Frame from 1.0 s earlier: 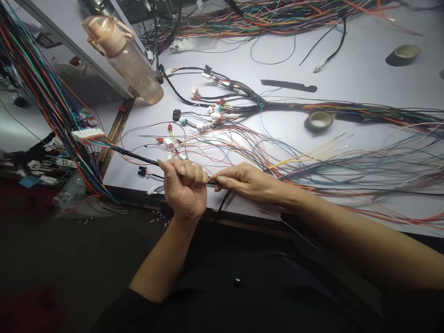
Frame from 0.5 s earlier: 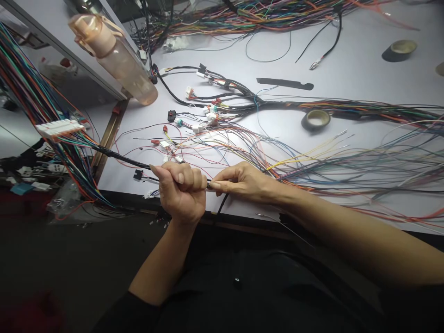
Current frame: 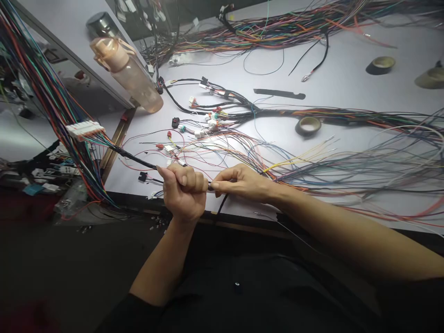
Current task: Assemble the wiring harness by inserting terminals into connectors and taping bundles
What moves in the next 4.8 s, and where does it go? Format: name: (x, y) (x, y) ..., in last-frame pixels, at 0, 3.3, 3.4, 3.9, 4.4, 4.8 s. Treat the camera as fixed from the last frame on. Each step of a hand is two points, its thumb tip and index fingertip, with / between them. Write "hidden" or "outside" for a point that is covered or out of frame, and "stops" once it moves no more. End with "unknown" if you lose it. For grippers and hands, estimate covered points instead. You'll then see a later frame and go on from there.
multicolored wiring harness with loose wires and taped branches: (232, 182) (246, 193) (251, 203) (247, 204) (243, 203) (246, 194)
left hand: (149, 169)/(185, 187) (142, 179)/(141, 183) (138, 186)/(144, 188) (166, 224)/(170, 215) (161, 216)/(169, 208) (184, 208)/(179, 181)
right hand: (211, 187)/(217, 196) (199, 179)/(196, 184) (214, 174)/(210, 173) (215, 225)/(218, 218) (209, 210)/(212, 208) (217, 205)/(213, 204)

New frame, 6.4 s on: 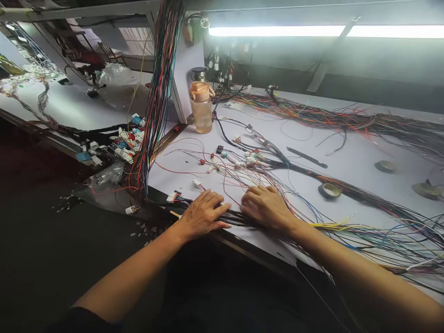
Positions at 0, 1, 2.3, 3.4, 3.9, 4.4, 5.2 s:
multicolored wiring harness with loose wires and taped branches: (277, 220) (291, 220) (292, 226) (292, 226) (289, 224) (291, 223) (294, 217)
left hand: (230, 229)/(231, 206) (237, 231)/(238, 206) (243, 217)/(246, 211) (241, 219)/(247, 215) (243, 220)/(247, 216) (270, 204)/(277, 201) (268, 192)/(271, 182)
right hand: (244, 207)/(245, 204) (266, 208)/(258, 202) (319, 240)/(311, 234) (354, 307)/(351, 282) (253, 223)/(252, 222) (258, 222)/(258, 226) (270, 218)/(269, 222)

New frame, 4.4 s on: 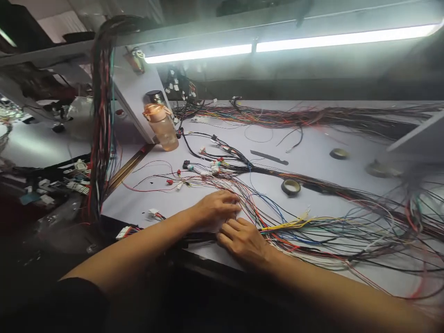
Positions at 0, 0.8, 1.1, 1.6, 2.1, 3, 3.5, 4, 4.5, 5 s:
multicolored wiring harness with loose wires and taped branches: (257, 231) (261, 223) (269, 227) (267, 227) (260, 224) (263, 225) (263, 219) (266, 226) (267, 225) (263, 227)
black-taped branched wiring harness: (260, 170) (260, 170) (260, 170) (260, 170) (267, 170) (272, 162) stops
left hand: (235, 214)/(242, 210) (233, 201)/(236, 191) (229, 198)/(234, 193) (228, 198)/(232, 190) (227, 199)/(224, 191) (223, 190)/(224, 186) (203, 176)/(206, 168) (176, 188)/(175, 172) (172, 174)/(180, 164) (185, 174)/(193, 173)
right hand: (220, 237)/(222, 241) (236, 230)/(235, 234) (239, 216)/(237, 209) (233, 195)/(231, 197) (235, 168)/(239, 162) (223, 200)/(230, 192) (238, 185)/(238, 186) (237, 188)/(239, 189) (236, 189)/(238, 190) (232, 189)/(234, 187)

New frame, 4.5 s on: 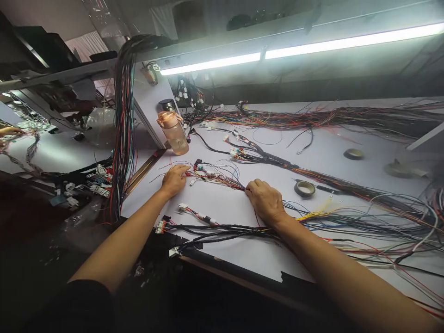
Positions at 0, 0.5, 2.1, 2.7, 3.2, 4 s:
left hand: (184, 176)/(191, 167) (197, 176)/(204, 175) (212, 247)/(219, 215) (263, 250)/(260, 214) (262, 244)/(250, 214) (227, 196)/(228, 196)
right hand: (248, 190)/(250, 191) (244, 190)/(245, 188) (277, 194)/(276, 197) (260, 224)/(257, 226) (247, 179)/(247, 181) (237, 166)/(240, 166)

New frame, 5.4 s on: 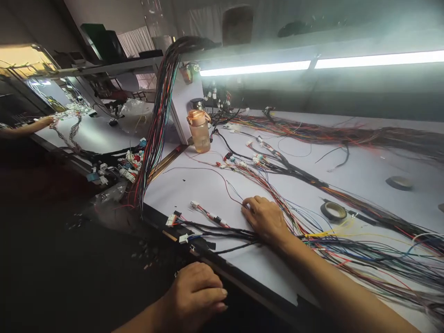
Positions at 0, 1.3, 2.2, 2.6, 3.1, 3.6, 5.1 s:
left hand: (219, 304)/(232, 296) (176, 188)/(166, 179) (191, 218)/(187, 214) (209, 253)/(213, 236) (231, 260)/(237, 243) (225, 255)/(226, 239) (219, 248)/(224, 234)

